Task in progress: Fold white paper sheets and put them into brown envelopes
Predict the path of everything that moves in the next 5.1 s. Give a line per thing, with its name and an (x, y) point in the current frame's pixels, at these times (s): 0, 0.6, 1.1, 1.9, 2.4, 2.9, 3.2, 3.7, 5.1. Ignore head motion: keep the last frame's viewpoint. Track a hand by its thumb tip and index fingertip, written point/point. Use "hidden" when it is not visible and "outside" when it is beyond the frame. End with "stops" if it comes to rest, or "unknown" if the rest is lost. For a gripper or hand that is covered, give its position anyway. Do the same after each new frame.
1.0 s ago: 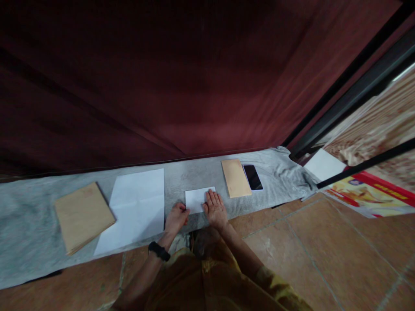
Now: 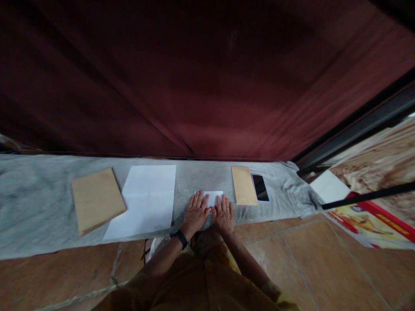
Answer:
left hand: (209, 210)/(208, 197) (212, 210)/(208, 196) (199, 197)/(195, 187) (194, 215)/(203, 208) (192, 206)/(190, 191) (195, 197)/(198, 198) (201, 202)/(199, 203) (199, 198)/(195, 204) (102, 223)/(85, 222)
right hand: (215, 209)/(218, 198) (224, 197)/(223, 193) (221, 198)/(220, 198) (223, 219)/(214, 210) (225, 213)/(218, 203) (220, 211)/(216, 208) (221, 210)/(218, 208) (221, 211)/(219, 208) (222, 210)/(221, 208)

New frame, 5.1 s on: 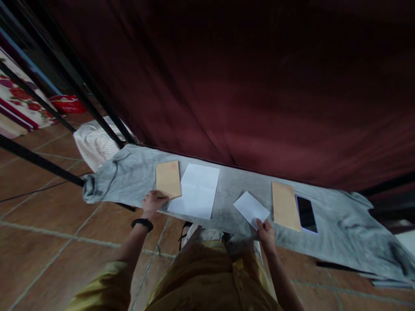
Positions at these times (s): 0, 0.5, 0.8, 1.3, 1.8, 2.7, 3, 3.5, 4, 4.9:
folded white paper sheet: (251, 210) (251, 209) (251, 209) (260, 208) (268, 211) (258, 214) (258, 213) (262, 210) (260, 209) (258, 209)
brown envelope: (168, 180) (164, 177) (161, 174) (210, 185) (230, 194) (225, 195) (225, 195) stops
right hand: (257, 219)/(256, 217) (257, 219)/(256, 216) (258, 219)/(256, 216) (266, 219)/(263, 219) (277, 226)/(272, 224) (271, 224)/(266, 220) (270, 224)/(265, 219) (267, 222)/(267, 221) (259, 219)/(259, 225) (239, 221)/(239, 211)

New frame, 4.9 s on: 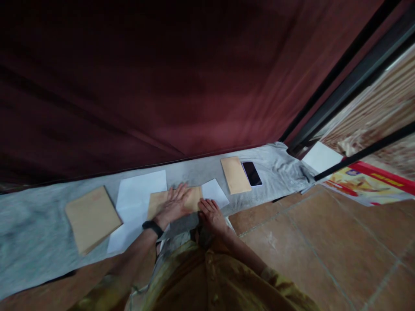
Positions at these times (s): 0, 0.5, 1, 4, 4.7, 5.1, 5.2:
left hand: (190, 211)/(193, 191) (198, 215)/(205, 199) (196, 214)/(201, 201) (185, 213)/(186, 187) stops
right hand: (201, 215)/(198, 205) (203, 216)/(199, 206) (204, 217)/(200, 206) (195, 193)/(194, 193) (227, 202)/(230, 199) (224, 204)/(226, 199) (225, 202)/(226, 201)

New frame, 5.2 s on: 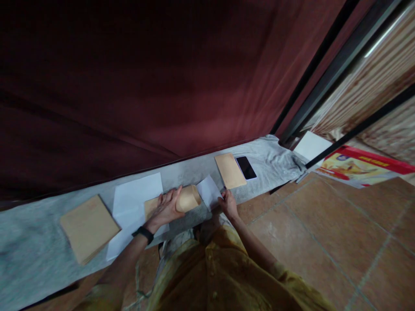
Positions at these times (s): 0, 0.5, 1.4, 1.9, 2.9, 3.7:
folded white paper sheet: (209, 193) (215, 194) (208, 193) (203, 195) (198, 190) hidden
right hand: (221, 198)/(222, 196) (228, 188)/(227, 187) (217, 183)/(213, 183) (215, 190)/(213, 189) (199, 197)/(196, 197) (199, 197)/(198, 197)

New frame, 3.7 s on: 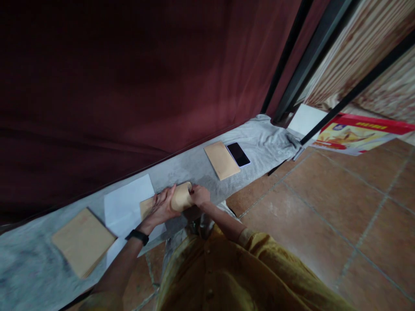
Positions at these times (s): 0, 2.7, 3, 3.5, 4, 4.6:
brown envelope: (167, 201) (183, 183) stops
left hand: (178, 212)/(174, 185) (183, 206)/(177, 196) (184, 207)/(186, 205) (187, 207)/(191, 202) (192, 216)/(194, 202) (192, 215)/(188, 204)
right hand: (192, 193)/(192, 193) (198, 202)/(195, 201) (197, 199)/(196, 199) (198, 198)/(196, 196) (190, 213)/(185, 202) (197, 210)/(195, 199)

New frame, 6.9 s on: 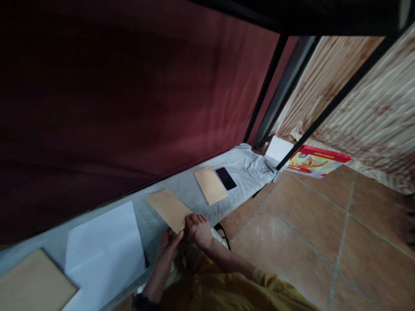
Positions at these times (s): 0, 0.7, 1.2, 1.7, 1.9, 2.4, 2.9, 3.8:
brown envelope: (170, 210) (175, 196) (170, 211) (171, 210) (169, 198) (171, 213) stops
left hand: (182, 232)/(179, 221) (177, 231)/(179, 225) (181, 235)/(181, 234) (178, 234)/(178, 236) (172, 222)/(174, 223) (175, 232)/(175, 227) (166, 233)/(167, 225) (178, 240)/(178, 229)
right hand: (189, 226)/(186, 222) (190, 215)/(193, 218) (187, 225)/(191, 223) (191, 218)/(191, 219) (192, 211)/(190, 207) (186, 241)/(176, 238) (193, 232)/(185, 227) (197, 234)/(189, 231)

